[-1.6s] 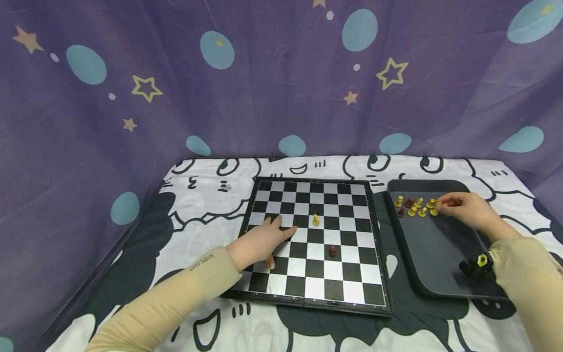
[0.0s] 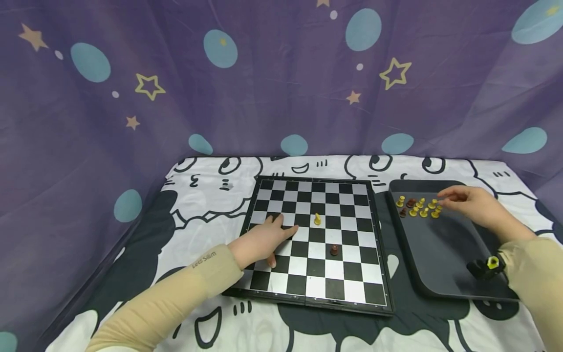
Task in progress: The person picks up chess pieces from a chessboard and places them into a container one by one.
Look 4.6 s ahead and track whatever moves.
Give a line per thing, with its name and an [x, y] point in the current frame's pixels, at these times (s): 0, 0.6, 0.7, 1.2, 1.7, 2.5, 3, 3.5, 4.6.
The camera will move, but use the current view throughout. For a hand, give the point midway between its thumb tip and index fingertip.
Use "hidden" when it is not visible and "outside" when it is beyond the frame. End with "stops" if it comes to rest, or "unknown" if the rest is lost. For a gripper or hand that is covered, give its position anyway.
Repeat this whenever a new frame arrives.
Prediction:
dark red chess piece: [334, 250] [334, 250] [334, 250] [334, 250] [334, 250] [334, 249] [333, 248] [332, 245] [369, 212]
right hand: [431, 199] [403, 199] [396, 200] [356, 220] [334, 236] [327, 256] [325, 251] [326, 247] [362, 214]

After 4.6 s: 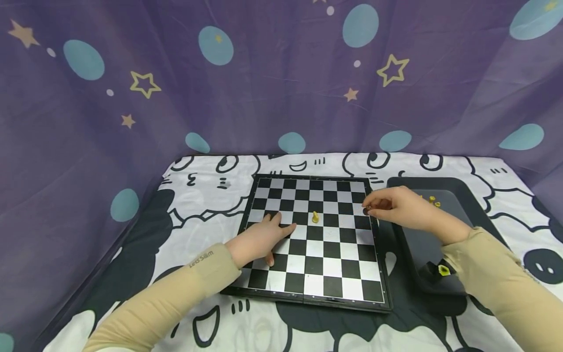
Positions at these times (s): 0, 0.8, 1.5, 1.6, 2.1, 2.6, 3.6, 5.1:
dark red chess piece: [367, 210] [401, 207] [402, 212] [402, 214] [402, 218] [403, 219] hidden hidden
right hand: [359, 212] [394, 204] [397, 216] [396, 217] [395, 220] [396, 219] [380, 212] [319, 211]

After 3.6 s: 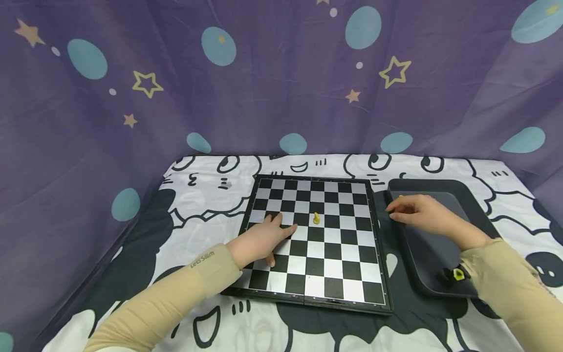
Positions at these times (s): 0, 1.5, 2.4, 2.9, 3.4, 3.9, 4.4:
right hand: [382, 214] [320, 212] [308, 219] stops

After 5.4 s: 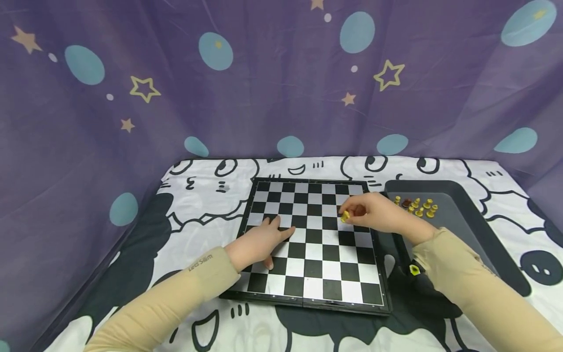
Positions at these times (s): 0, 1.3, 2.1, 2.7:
yellow chess piece: [346, 216] [411, 215] [411, 222] [411, 223]
right hand: [337, 217] [403, 218] stops

